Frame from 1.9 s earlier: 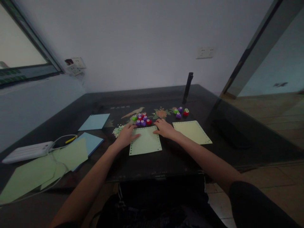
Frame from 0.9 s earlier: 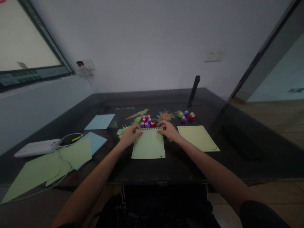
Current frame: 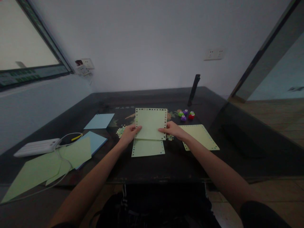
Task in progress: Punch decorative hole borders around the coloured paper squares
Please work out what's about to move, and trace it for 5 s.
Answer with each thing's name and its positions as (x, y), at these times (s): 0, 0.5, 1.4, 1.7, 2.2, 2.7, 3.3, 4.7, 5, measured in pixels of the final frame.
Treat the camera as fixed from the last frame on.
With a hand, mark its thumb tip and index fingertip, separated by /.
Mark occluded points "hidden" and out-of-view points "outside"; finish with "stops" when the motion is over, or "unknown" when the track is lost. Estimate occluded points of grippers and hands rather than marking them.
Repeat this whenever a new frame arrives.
light green punched paper square: (151, 124) (157, 121) (177, 113) (176, 113) (178, 111) (180, 109) (178, 109) (174, 109) (173, 109)
small purple craft punch: hidden hidden (142, 123) (141, 124) (149, 119) (167, 129) stops
left hand: (142, 127)/(142, 131) (139, 124)/(141, 129) (143, 127)/(143, 122) (143, 127)/(142, 123) (152, 121)/(150, 117) (168, 129)/(170, 125) (168, 130)/(167, 126) (171, 131)/(167, 129) (171, 129)/(168, 129)
right hand: (158, 130)/(160, 133) (164, 127)/(165, 129) (177, 124)/(178, 124) (177, 124)/(177, 125) (176, 124)/(178, 125) (177, 124)/(178, 124) (175, 124)/(175, 124) (172, 126)/(174, 127) (171, 126)/(173, 129)

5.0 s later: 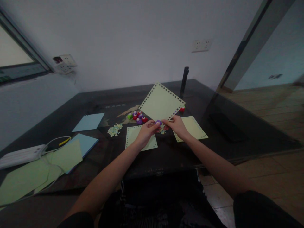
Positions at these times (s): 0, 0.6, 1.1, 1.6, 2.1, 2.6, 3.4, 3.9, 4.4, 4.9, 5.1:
light green punched paper square: (162, 103) (162, 104) (162, 103) (164, 105) (166, 108) (165, 109) (166, 109) (167, 115) (168, 114) (171, 112) (172, 112)

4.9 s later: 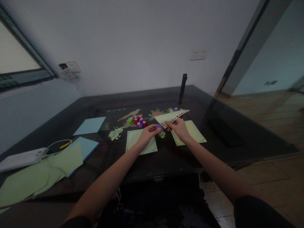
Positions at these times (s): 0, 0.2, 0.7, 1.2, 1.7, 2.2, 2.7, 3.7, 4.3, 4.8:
light green punched paper square: (171, 117) (172, 116) (172, 117) (173, 115) (195, 98) (209, 112) (204, 131) (188, 125) (188, 132) (188, 132)
small purple craft punch: (159, 128) (160, 129) (159, 134) (159, 130) (159, 124) (165, 112) (167, 111) stops
left hand: (161, 130)/(161, 126) (163, 132)/(162, 128) (158, 138)/(164, 129) (162, 134)/(163, 126) (159, 124)/(161, 121) (168, 112)/(167, 112) (169, 114)/(168, 113) (172, 120)/(170, 109) (173, 127)/(173, 126) (172, 129)/(173, 127)
right hand: (164, 122)/(167, 125) (165, 121)/(168, 125) (165, 121)/(168, 124) (166, 119)/(167, 120) (189, 106)/(189, 108) (211, 123)/(209, 123) (210, 141)/(203, 136) (201, 129)/(200, 122) (200, 135)/(198, 131) (200, 136)/(197, 132)

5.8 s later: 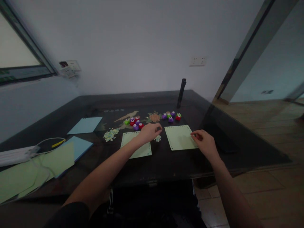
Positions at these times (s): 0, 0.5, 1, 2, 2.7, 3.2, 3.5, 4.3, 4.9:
light green punched paper square: (136, 144) (136, 144) (136, 144) (135, 143) (139, 130) (136, 127) (134, 124) (115, 112) (117, 113)
left hand: (160, 131)/(161, 130) (130, 135)/(130, 131) (131, 141)/(131, 132) (131, 141)/(130, 132) (133, 135)/(135, 135) (133, 138)/(134, 140) (132, 136)/(133, 136) (120, 124)/(122, 122) (121, 124)/(124, 124)
right hand: (193, 136)/(191, 136) (148, 132)/(146, 129) (143, 140)/(143, 130) (145, 134)/(145, 131) (150, 121)/(153, 120) (155, 115)/(153, 119) (151, 118)/(152, 121) (139, 122)/(141, 122) (136, 121)/(139, 120)

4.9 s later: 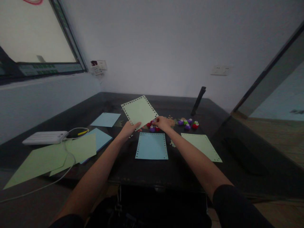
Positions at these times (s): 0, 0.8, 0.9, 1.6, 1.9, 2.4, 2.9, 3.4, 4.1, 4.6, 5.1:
light green punched paper square: (140, 112) (159, 118) (157, 117) (160, 118) (160, 118) (161, 119) (161, 120) (163, 121) (165, 123) stops
small purple craft punch: (155, 122) (179, 134) (178, 133) (179, 132) (179, 132) (180, 132) (180, 131) (181, 132) stops
left hand: (142, 123)/(142, 123) (163, 131)/(161, 132) (161, 131)/(159, 134) (162, 133)/(161, 135) (161, 133)/(161, 136) (163, 134)/(162, 135) (164, 135)/(164, 134) (164, 137)/(164, 139) (164, 138)/(163, 141) stops
right hand: (153, 123)/(155, 122) (177, 133)/(176, 128) (178, 132)/(176, 128) (180, 132)/(179, 129) (179, 132)/(180, 130) (179, 133)/(180, 129) (179, 133)/(180, 129) (180, 133)/(181, 131) (179, 133)/(181, 133) stops

